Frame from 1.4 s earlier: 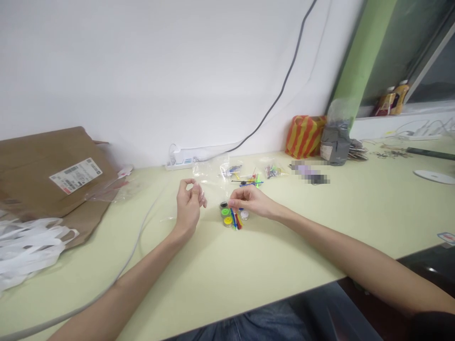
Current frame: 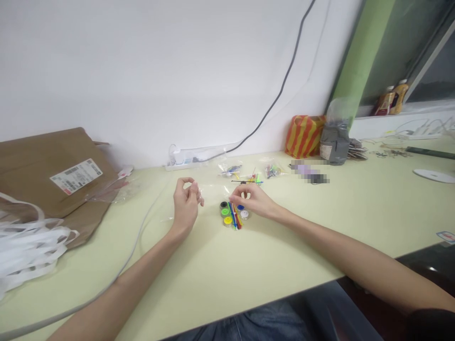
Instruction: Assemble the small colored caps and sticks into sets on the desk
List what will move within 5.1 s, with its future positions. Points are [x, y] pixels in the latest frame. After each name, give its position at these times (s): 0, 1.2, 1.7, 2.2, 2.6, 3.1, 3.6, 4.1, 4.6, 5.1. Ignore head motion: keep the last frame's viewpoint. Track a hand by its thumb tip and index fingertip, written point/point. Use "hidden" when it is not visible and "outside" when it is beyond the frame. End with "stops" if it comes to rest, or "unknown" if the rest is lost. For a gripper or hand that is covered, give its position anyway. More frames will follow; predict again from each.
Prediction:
clear plastic bag: [208, 177] [176, 196] [175, 193] hidden hidden hidden hidden hidden hidden hidden
blue stick: hidden hidden hidden [249, 182] [249, 182] [250, 182] [245, 173] [233, 185] [231, 192] [235, 188]
blue cap: hidden hidden hidden [251, 185] [250, 185] [250, 186] [247, 178] [230, 193] [229, 204] [223, 200]
left hand: [199, 182]/[196, 184] [172, 192]/[175, 189] [196, 197]/[193, 188] [198, 198]/[199, 189] [200, 198]/[200, 189] [202, 199]/[200, 189] [201, 195]/[197, 184] [231, 204]/[229, 185] [232, 208]/[233, 203] [226, 204]/[226, 199]
right hand: [230, 196]/[234, 205] [235, 197]/[235, 202] [236, 195]/[236, 200] [260, 182]/[253, 181] [253, 185]/[253, 184] [251, 185]/[249, 185] [249, 176]/[248, 178] [233, 193]/[234, 192] [228, 200]/[235, 203] [231, 191]/[234, 197]

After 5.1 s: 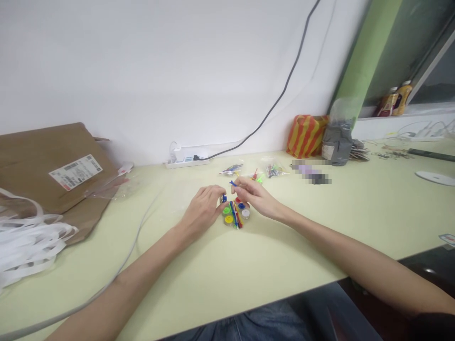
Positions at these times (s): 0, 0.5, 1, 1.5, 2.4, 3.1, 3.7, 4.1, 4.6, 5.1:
blue stick: [237, 187] [242, 191] [251, 191] [250, 195] [259, 199] [259, 206] stops
blue cap: [225, 199] [228, 201] [249, 194] [246, 198] stops
black stick: [241, 181] [241, 181] [241, 181] [241, 181] [241, 181] [241, 181] [241, 181] [241, 181] [242, 184] [228, 184]
black cap: [244, 183] [244, 183] [244, 183] [244, 183] [244, 183] [244, 183] [244, 183] [244, 183] [245, 186] [231, 188]
left hand: [227, 202]/[227, 198] [232, 208]/[226, 199] [207, 197]/[212, 195] [207, 199]/[211, 196] [208, 199]/[212, 196] [208, 199]/[212, 196] [208, 199]/[212, 197] [208, 199]/[212, 197] [208, 199]/[212, 197] [229, 200]/[226, 186]
right hand: [233, 190]/[236, 196] [227, 199]/[229, 201] [252, 193]/[250, 194] [248, 197]/[247, 195] [258, 195]/[261, 197] [257, 202]/[261, 207] [257, 204]/[261, 208] [260, 183]/[257, 182] [248, 184]/[247, 185] [235, 188]/[235, 190]

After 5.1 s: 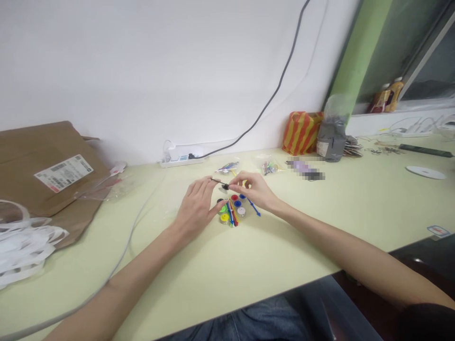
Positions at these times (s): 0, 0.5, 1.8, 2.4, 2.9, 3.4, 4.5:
black stick: [221, 183] [222, 188] [241, 198] [252, 190] [254, 189] [266, 204] [258, 204]
black cap: [225, 187] [222, 195] [222, 206] [211, 193] stops
left hand: [224, 199]/[221, 184] [222, 200]/[223, 198] [224, 206]/[225, 208] [211, 194]/[211, 197] stops
right hand: [230, 186]/[230, 188] [223, 198]/[227, 194] [235, 200]/[237, 202] [261, 191]/[261, 193] [261, 193]/[259, 194] [270, 198]/[265, 200] [257, 200]/[258, 202]

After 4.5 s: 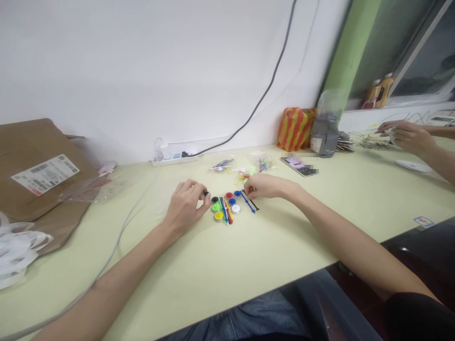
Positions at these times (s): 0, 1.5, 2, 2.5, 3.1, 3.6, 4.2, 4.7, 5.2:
black cap: [205, 192] [207, 194] [215, 196] [225, 190] [243, 197] [241, 198] stops
left hand: [207, 194]/[206, 196] [208, 196]/[209, 197] [217, 200]/[215, 198] [216, 201]/[219, 187] [200, 190]/[204, 178] stops
right hand: [251, 198]/[252, 199] [250, 199]/[258, 203] [233, 192]/[234, 192] [229, 193]/[228, 193] [249, 196]/[248, 201] [245, 197]/[244, 201] [246, 197]/[245, 203] [245, 199]/[241, 202] [249, 177]/[244, 177]

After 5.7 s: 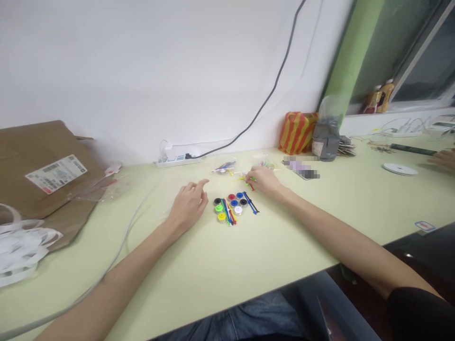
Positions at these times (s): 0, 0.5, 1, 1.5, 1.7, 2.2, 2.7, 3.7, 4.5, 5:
red stick: [250, 184] [239, 177] [228, 192] [223, 190] [219, 195] [222, 197] [223, 195] [257, 202] stops
red cap: hidden [238, 174] [219, 194] [216, 196] [217, 197] [219, 198] [222, 196] [217, 201] [218, 199] [239, 182]
left hand: [206, 193]/[210, 181] [212, 196]/[216, 180] [217, 198]/[216, 203] [219, 198]/[215, 207] [219, 198]/[212, 208] [223, 203]/[223, 193] [223, 207]/[225, 206] [218, 204]/[219, 205] [222, 204]/[222, 196] [217, 201]/[222, 181]
right hand: [251, 181]/[249, 182] [241, 173]/[240, 175] [224, 192]/[223, 192] [226, 193]/[218, 195] [227, 193]/[222, 193] [226, 196]/[221, 198] [225, 201]/[233, 204] [251, 195]/[263, 202] [222, 200]/[221, 205] [243, 183]/[240, 185]

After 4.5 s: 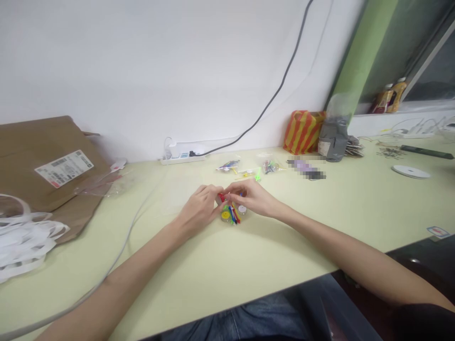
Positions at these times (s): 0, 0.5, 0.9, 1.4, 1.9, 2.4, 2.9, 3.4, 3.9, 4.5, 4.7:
red cap: [222, 197] [243, 181] [243, 193] [255, 208] stops
green stick: hidden hidden hidden [258, 174] [258, 174] [257, 177] [257, 180] [254, 171] [228, 192] [240, 191] [259, 197]
green cap: [257, 176] [257, 176] [257, 176] [257, 176] [257, 176] [257, 177] [257, 177] [255, 171] [225, 194] [222, 199] [222, 200]
left hand: [225, 202]/[226, 195] [221, 199]/[226, 180] [221, 199]/[225, 180] [220, 199]/[226, 180] [221, 199]/[226, 181] [221, 199]/[226, 181] [221, 199]/[226, 182] [221, 199]/[227, 182] [227, 201]/[228, 191] [222, 203]/[225, 198] [223, 202]/[225, 198]
right hand: [226, 198]/[224, 203] [246, 182]/[244, 184] [247, 196]/[245, 196] [258, 213]/[255, 211] [255, 212]/[255, 208] [249, 205]/[257, 201] [264, 178]/[252, 176] [257, 173]/[254, 175] [229, 197]/[230, 200] [237, 190]/[247, 194] [252, 186]/[261, 190]

